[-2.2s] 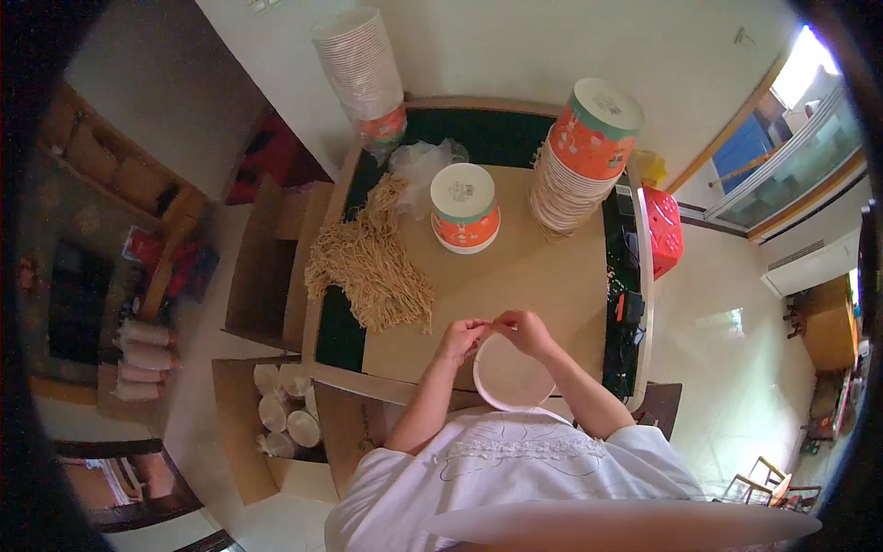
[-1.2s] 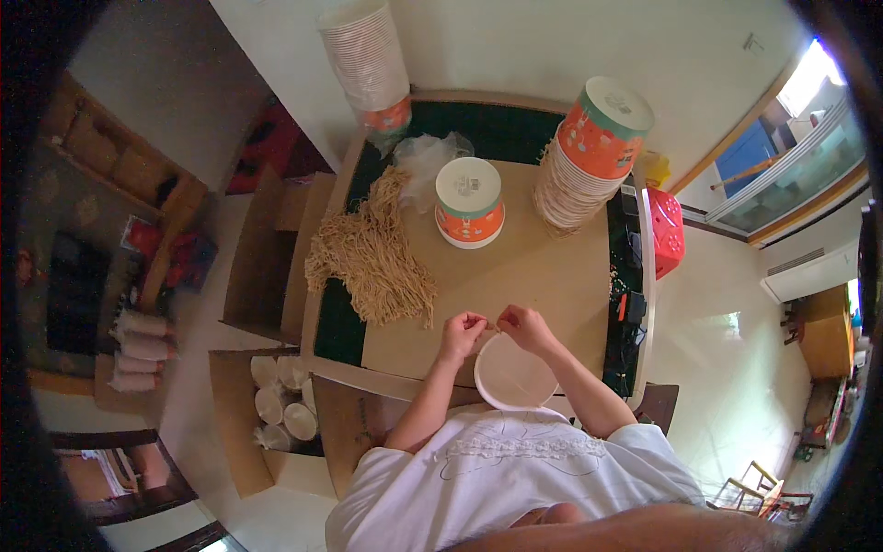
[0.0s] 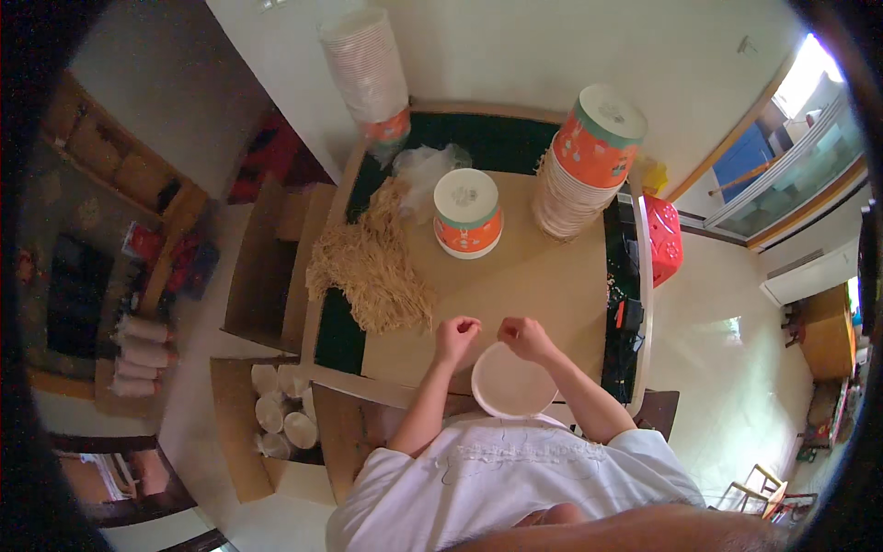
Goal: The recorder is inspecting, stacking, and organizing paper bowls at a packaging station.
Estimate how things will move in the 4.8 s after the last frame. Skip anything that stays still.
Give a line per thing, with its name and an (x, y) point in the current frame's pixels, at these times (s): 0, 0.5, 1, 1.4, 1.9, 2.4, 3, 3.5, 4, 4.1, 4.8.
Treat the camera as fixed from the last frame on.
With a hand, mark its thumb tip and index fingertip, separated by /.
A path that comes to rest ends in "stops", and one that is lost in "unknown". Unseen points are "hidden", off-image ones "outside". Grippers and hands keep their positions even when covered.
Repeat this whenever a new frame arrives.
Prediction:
orange and green paper bowl: (515, 379) (517, 378) (516, 374) (516, 374) (516, 377) (517, 376) (521, 379) (524, 373) (530, 347) (528, 333) (551, 289)
left hand: (475, 324)/(475, 319) (494, 321)/(495, 323) (499, 312)/(499, 316) (492, 315)/(494, 319) (500, 326)/(501, 330) (504, 327)/(506, 328) (508, 319)/(506, 322) (504, 340)/(504, 335) (510, 339)/(521, 323) (510, 340)/(524, 322) (528, 352)/(547, 338)
right hand: (504, 334)/(504, 333) (508, 329)/(509, 329) (505, 322)/(506, 327) (508, 328)/(507, 331) (513, 330)/(510, 336) (511, 328)/(511, 334) (524, 338)/(523, 343) (555, 338)/(554, 342) (550, 330)/(543, 310) (549, 333)/(540, 299) (621, 283)/(613, 267)

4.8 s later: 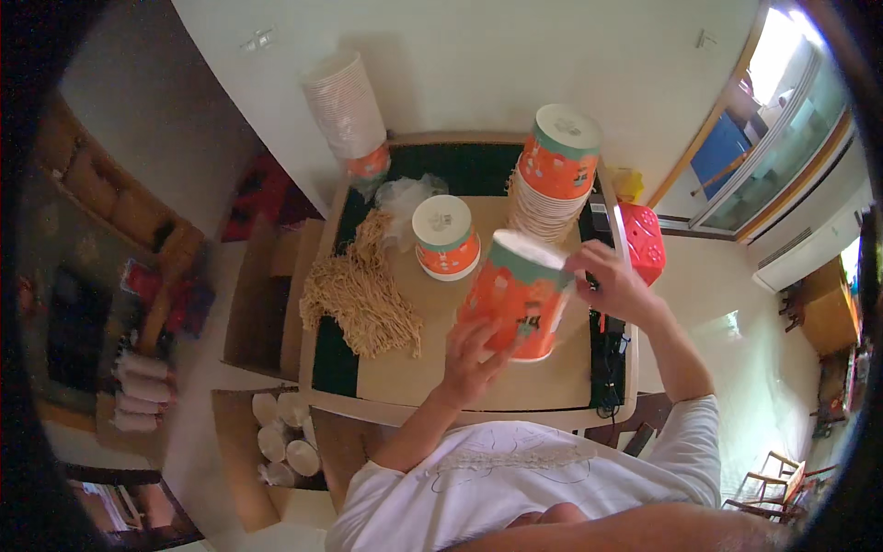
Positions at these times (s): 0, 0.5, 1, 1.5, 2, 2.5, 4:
orange and green paper bowl: (517, 297) (558, 206) (596, 186) (586, 122) (567, 135) (564, 147) (559, 153)
left hand: (504, 359)/(518, 342) (483, 274)/(445, 242) (501, 199)/(504, 201) (556, 174)/(557, 166) (539, 191)/(540, 189) (538, 196)/(541, 196) (504, 354)/(501, 331)
right hand: (584, 283)/(573, 269) (646, 224)/(643, 209) (677, 222)/(657, 204) (647, 140)/(639, 132) (619, 136)/(616, 131) (611, 142)/(609, 138) (647, 202)/(643, 181)

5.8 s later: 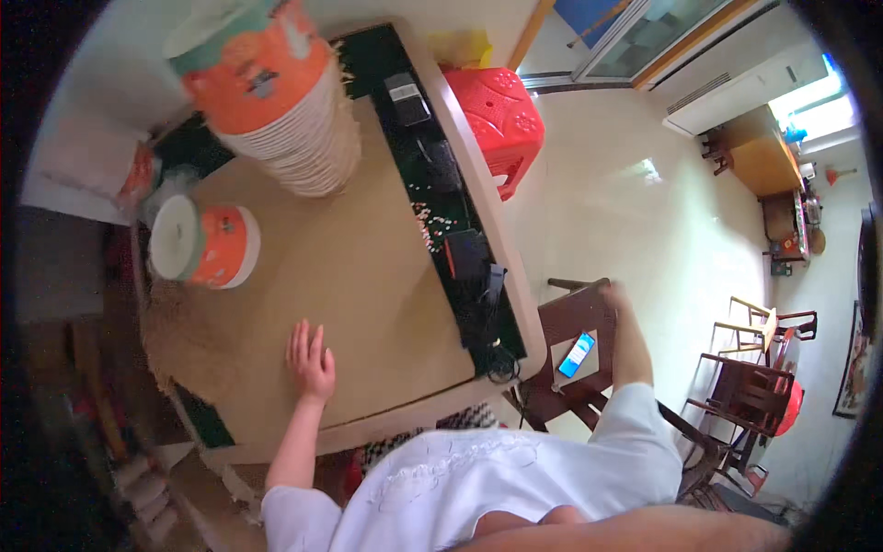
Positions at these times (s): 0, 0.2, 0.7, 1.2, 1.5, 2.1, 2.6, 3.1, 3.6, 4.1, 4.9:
orange and green paper bowl: (197, 243) (197, 243) (197, 243) (197, 243) (204, 243) (197, 235) (198, 326) (295, 331) (280, 341) (289, 334) (289, 334)
tan twine string: hidden hidden hidden hidden hidden hidden hidden hidden hidden (289, 418) (282, 451)
left hand: (328, 350)/(322, 325) (331, 352)/(325, 327) (300, 333)/(290, 315) (197, 280)/(199, 277) (206, 276)/(210, 273) (195, 278)/(201, 276) (187, 327)/(189, 321) (250, 368)/(252, 371) (230, 349)/(233, 351) (311, 432)/(313, 431) (249, 428)/(261, 419)
right hand: (602, 293)/(607, 289) (597, 229)/(603, 221) (370, 222)/(362, 200) (268, 208)/(270, 205) (268, 218)/(273, 225) (257, 217)/(263, 222) (255, 260)/(251, 258) (364, 325)/(346, 323) (316, 394)/(302, 396) (277, 410)/(284, 408) (297, 453)/(300, 450)

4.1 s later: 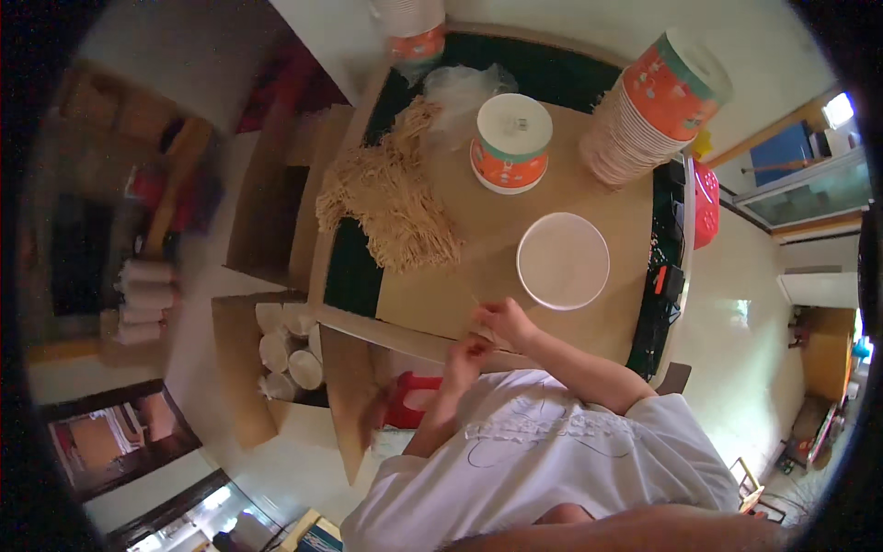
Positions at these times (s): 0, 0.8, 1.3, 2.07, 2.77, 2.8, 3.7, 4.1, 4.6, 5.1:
orange and green paper bowl: (563, 261) (563, 261) (563, 261) (563, 261) (563, 261) (563, 261) (563, 261) (563, 261) (559, 263) (547, 284)
tan twine string: (477, 326) (493, 349) (515, 320) (513, 274) (695, 371) (683, 365) (694, 347) (695, 347) (563, 308) (669, 328)
left hand: (493, 348)/(491, 348) (478, 313)/(497, 311) (515, 320)/(524, 333) (501, 288)/(511, 296) (337, 199)/(327, 196) (340, 201)/(326, 195) (470, 277)/(469, 269) (391, 233)/(385, 229) (517, 276)/(514, 251) (509, 296)/(492, 263)
right hand: (475, 313)/(475, 315) (511, 356)/(506, 356) (527, 315)/(519, 313) (523, 283)/(520, 283) (714, 335)/(715, 340) (707, 334)/(708, 338) (744, 325)/(744, 328) (745, 328)/(743, 326) (574, 293)/(569, 298) (679, 304)/(679, 301)

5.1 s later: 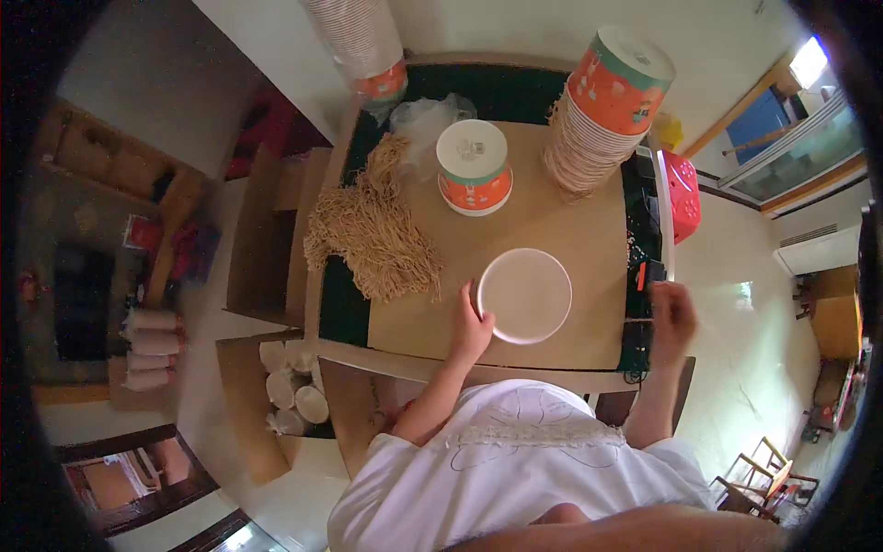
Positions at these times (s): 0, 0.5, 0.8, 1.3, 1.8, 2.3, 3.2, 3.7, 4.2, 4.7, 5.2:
orange and green paper bowl: (524, 295) (533, 312) (533, 312) (533, 312) (532, 318) (537, 322) (546, 320) (555, 320) (546, 339) stops
tan twine string: (643, 320) (527, 345) (527, 338) (513, 330) (505, 300) (502, 296) (505, 299) (504, 317) (525, 288) (534, 289) (538, 291)
left hand: (489, 311)/(469, 282) (529, 354)/(534, 335) (520, 346)/(524, 339) (508, 322)/(506, 325) (486, 285)/(494, 278) (489, 295)/(501, 287) (499, 299)/(503, 295) (499, 293)/(503, 294) (522, 283)/(523, 283) (535, 290)/(535, 292) (533, 292)/(534, 294)
right hand: (650, 295)/(650, 291) (538, 342)/(536, 350) (531, 340)/(530, 347) (519, 336)/(524, 329) (513, 292)/(509, 294) (511, 296)/(507, 297) (513, 299)/(511, 300) (492, 353)/(486, 345) (528, 288)/(533, 286) (541, 280)/(540, 285) (539, 275)/(546, 287)

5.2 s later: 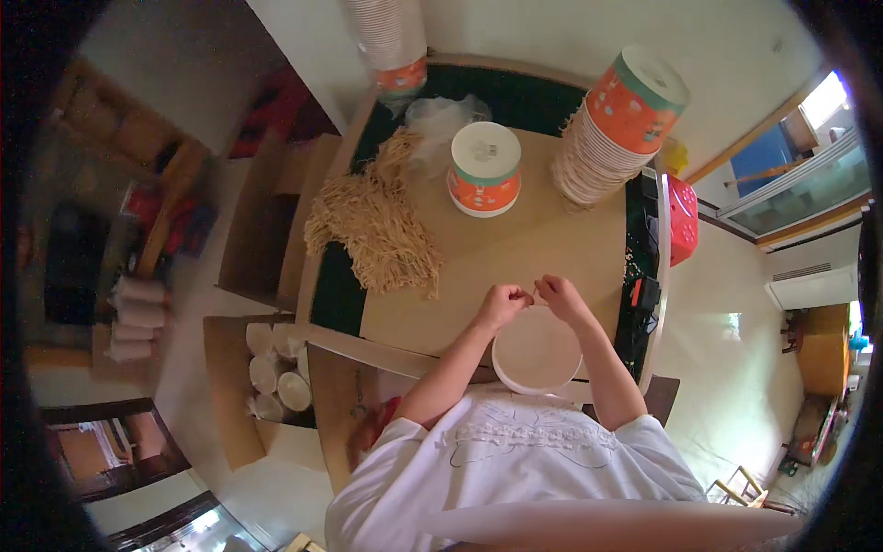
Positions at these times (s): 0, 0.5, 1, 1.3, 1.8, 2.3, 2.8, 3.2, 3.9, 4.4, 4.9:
left hand: (529, 297)/(530, 300) (532, 297)/(535, 299) (530, 297)/(532, 301) (530, 297)/(530, 300) (520, 305)/(519, 302) (529, 304)/(525, 301) (521, 295)/(526, 298) (520, 296)/(526, 296) (523, 297)/(526, 296) (512, 294)/(516, 295) (512, 294)/(514, 294)
right hand: (536, 282)/(542, 294) (531, 287)/(534, 294) (535, 284)/(541, 293) (539, 291)/(542, 295) (538, 295)/(539, 295) (537, 295)/(539, 294) (536, 298)/(536, 296) (540, 305)/(534, 300) (535, 295)/(535, 294) (525, 303)/(531, 299) (526, 303)/(528, 300)

